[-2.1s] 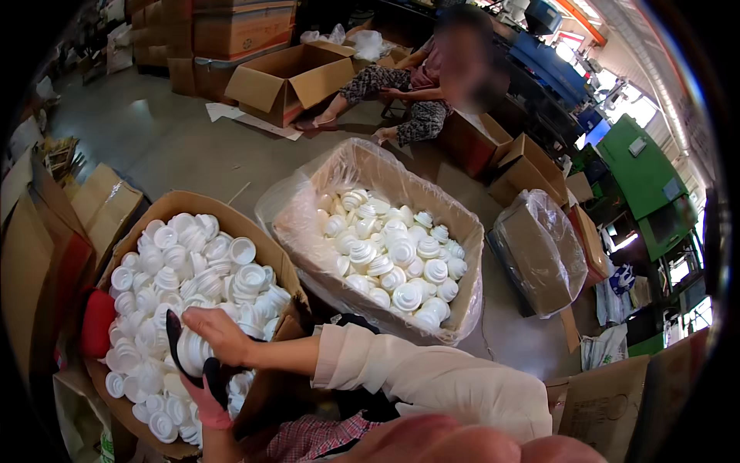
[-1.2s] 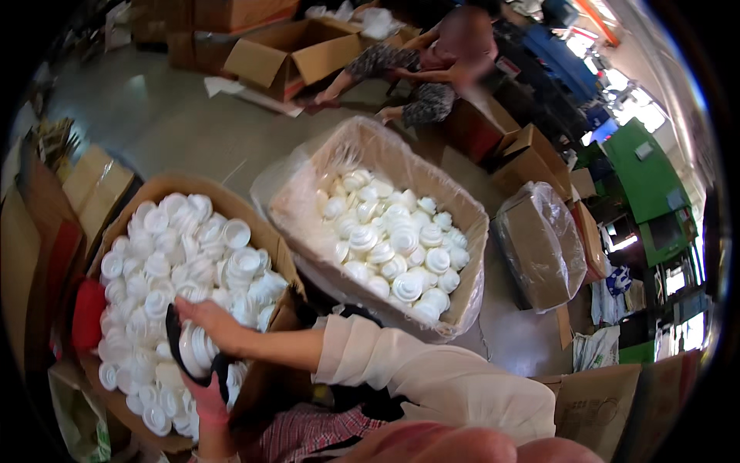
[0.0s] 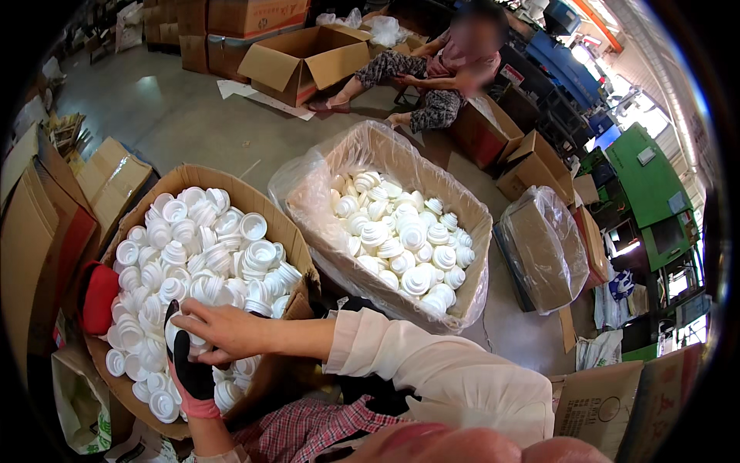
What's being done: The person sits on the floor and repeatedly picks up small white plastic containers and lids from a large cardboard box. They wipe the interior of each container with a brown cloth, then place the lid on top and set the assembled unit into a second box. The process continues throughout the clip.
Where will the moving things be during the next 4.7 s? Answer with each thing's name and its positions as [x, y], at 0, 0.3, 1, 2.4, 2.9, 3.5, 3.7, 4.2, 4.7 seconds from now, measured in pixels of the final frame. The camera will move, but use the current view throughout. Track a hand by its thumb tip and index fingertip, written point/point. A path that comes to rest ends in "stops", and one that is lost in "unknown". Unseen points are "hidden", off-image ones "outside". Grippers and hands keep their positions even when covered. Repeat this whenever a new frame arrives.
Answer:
white ribbed container with cream lid: [185, 333] [186, 335] [188, 335] [222, 326] [222, 328] [223, 327] [222, 326] [203, 331] [208, 330]
left hand: [180, 338]/[180, 314] [179, 343]/[180, 321] [192, 338]/[186, 315] [241, 335]/[198, 307] [240, 329]/[197, 304] [241, 328]/[198, 304] [237, 327]/[197, 304] [217, 329]/[183, 303] [222, 328]/[191, 301]
right hand: [202, 359]/[177, 320] [204, 359]/[179, 320] [208, 361]/[182, 319] [207, 274]/[206, 304] [206, 272]/[203, 300] [208, 272]/[203, 303] [209, 270]/[203, 303] [196, 251]/[202, 187] [198, 255]/[201, 192]

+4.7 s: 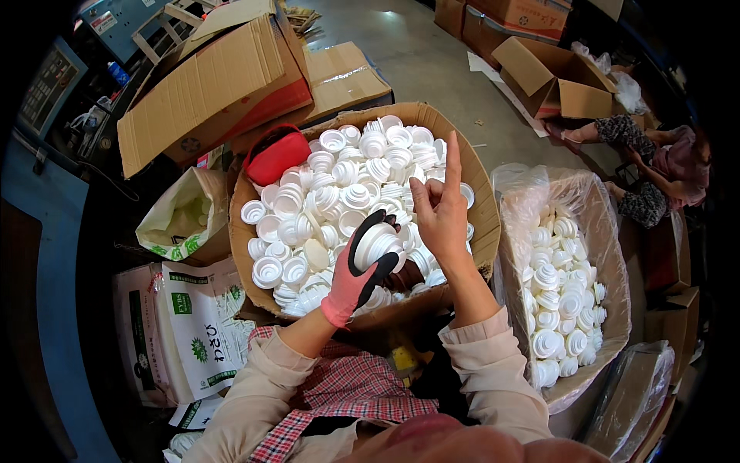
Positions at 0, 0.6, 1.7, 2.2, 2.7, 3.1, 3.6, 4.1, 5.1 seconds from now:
white ribbed container with cream lid: [378, 249] [378, 252] [384, 254] [380, 250] [355, 239] [347, 235] [349, 236] [353, 240] [473, 228]
left hand: [393, 256]/[381, 216] [390, 259]/[381, 220] [397, 265]/[389, 226] [376, 261]/[363, 234] [359, 245]/[352, 216] [341, 242]/[330, 215] [346, 245]/[339, 216] [363, 257]/[343, 216] [328, 212]/[350, 189]
right hand: [418, 185]/[456, 137] [418, 185]/[457, 140] [412, 187]/[454, 141] [405, 190]/[442, 145] [342, 265]/[352, 212] [344, 261]/[351, 221] [339, 250]/[357, 222] [340, 258]/[355, 225] [463, 264]/[492, 212]

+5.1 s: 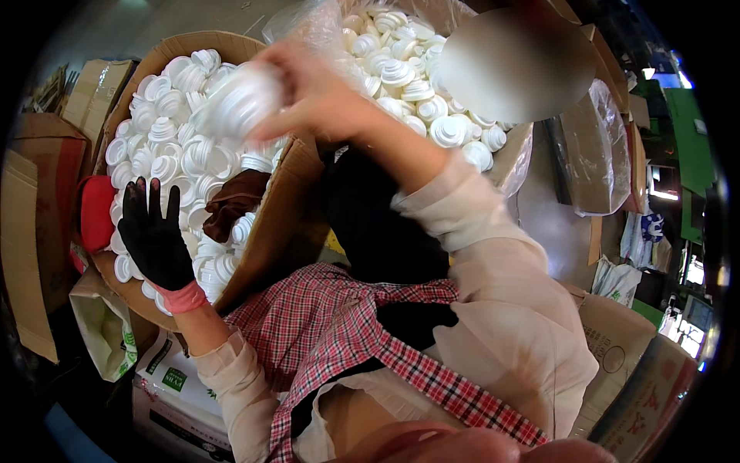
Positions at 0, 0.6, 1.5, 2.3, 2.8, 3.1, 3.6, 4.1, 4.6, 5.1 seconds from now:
white ribbed container with cream lid: [243, 104] [418, 61] hidden hidden hidden hidden hidden hidden hidden hidden
cream round lid: [181, 249] [181, 249] [181, 249] [157, 235] [145, 257] [146, 255] [139, 253] [150, 251] [159, 229] [157, 229]
white ribbed plastic container: hidden hidden hidden hidden hidden [183, 152] [167, 185] [165, 213] [162, 209] [160, 224]
left hand: [130, 226]/[129, 189] [159, 241]/[160, 219] [235, 243]/[220, 228] [156, 264]/[147, 248] [142, 270]/[129, 234] [165, 251]/[125, 244] [158, 241]/[124, 242] [169, 240]/[133, 243] [181, 227]/[148, 218] [184, 226]/[145, 212]
right hand: [260, 144]/[255, 72] [405, 51]/[423, 54] [249, 187]/[235, 175] [152, 208]/[157, 207] [220, 154]/[215, 127] [177, 141]/[169, 136] [169, 173]/[153, 165] [184, 234]/[145, 195] [187, 231]/[140, 189] [186, 233]/[143, 212]

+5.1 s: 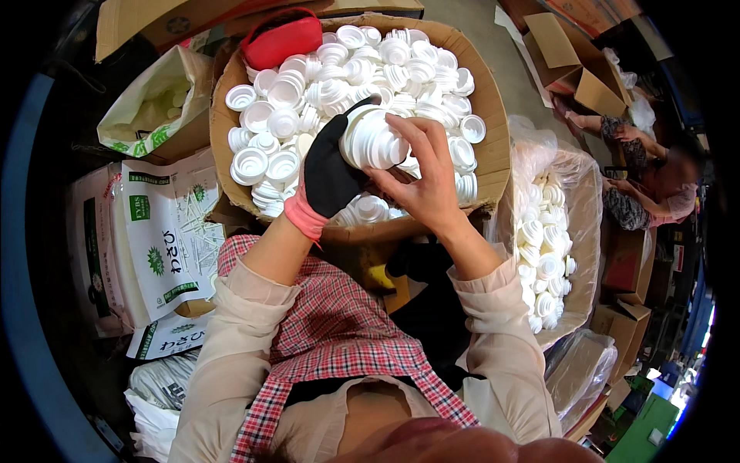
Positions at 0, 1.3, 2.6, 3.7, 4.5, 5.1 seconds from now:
cream round lid: hidden hidden [294, 145] [335, 120] [360, 116] [363, 125]
white ribbed plastic container: hidden hidden hidden [408, 145] [417, 141] [380, 177]
left hand: [387, 165]/[383, 119] [371, 148]/[375, 120] [288, 132]/[272, 116] [334, 131]/[320, 101] [367, 132]/[358, 91] [322, 94]/[377, 87]
right hand: [377, 169]/[391, 120] [377, 147]/[384, 114] [571, 235]/[571, 235] [413, 138]/[429, 133] [414, 162]/[414, 122] [398, 200]/[372, 164]

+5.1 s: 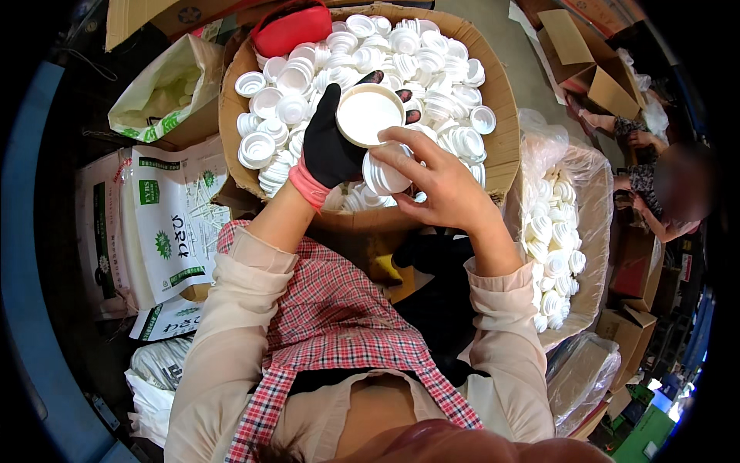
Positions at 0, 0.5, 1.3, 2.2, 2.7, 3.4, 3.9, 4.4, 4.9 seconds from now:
cream round lid: [370, 115] [360, 121] [364, 122] [357, 133] [356, 141] [361, 135] [399, 137] [377, 113] [393, 132]
white ribbed plastic container: [387, 169] [442, 122] [438, 119] [429, 124] [373, 140] [376, 135] [409, 136] [382, 111] [391, 131]
left hand: [327, 83]/[385, 75] [323, 77]/[381, 81] [383, 142]/[381, 99] [319, 90]/[377, 92] [338, 100]/[386, 112] [384, 152]/[385, 104] [396, 161]/[382, 125] [366, 118]/[379, 106] [387, 139]/[387, 121]
right hand: [406, 194]/[378, 155] [438, 164]/[450, 100] [448, 132]/[451, 90] [428, 152]/[441, 88] [382, 171]/[372, 123] [378, 169]/[383, 108] [434, 96]/[419, 117] [411, 107]/[401, 99] [388, 147]/[407, 110]

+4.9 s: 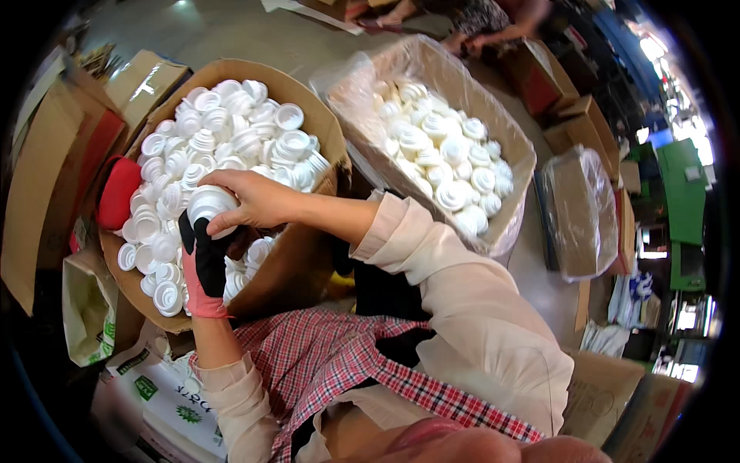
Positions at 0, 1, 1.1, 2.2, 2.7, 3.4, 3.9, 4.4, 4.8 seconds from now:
cream round lid: [159, 346] [159, 346] [159, 346] [159, 346] [157, 343] [122, 235] [140, 306] [152, 328] [144, 327]
cream round lid: hidden hidden hidden [171, 299] [171, 299] [171, 299] [173, 297] [164, 334] [148, 332]
left hand: [211, 223]/[205, 206] [168, 253]/[171, 240] [145, 269]/[148, 256] [200, 376]/[183, 375] [166, 334]/[154, 341] [139, 299]/[123, 305] [177, 294]/[161, 291] [169, 329]/[154, 332] [153, 325]/[135, 330]
right hand: [215, 228]/[206, 186] [501, 150]/[506, 149] [500, 138]/[502, 135] [246, 269]/[265, 266] [249, 274]/[267, 270] [250, 274]/[263, 271] [251, 275]/[265, 272] stops

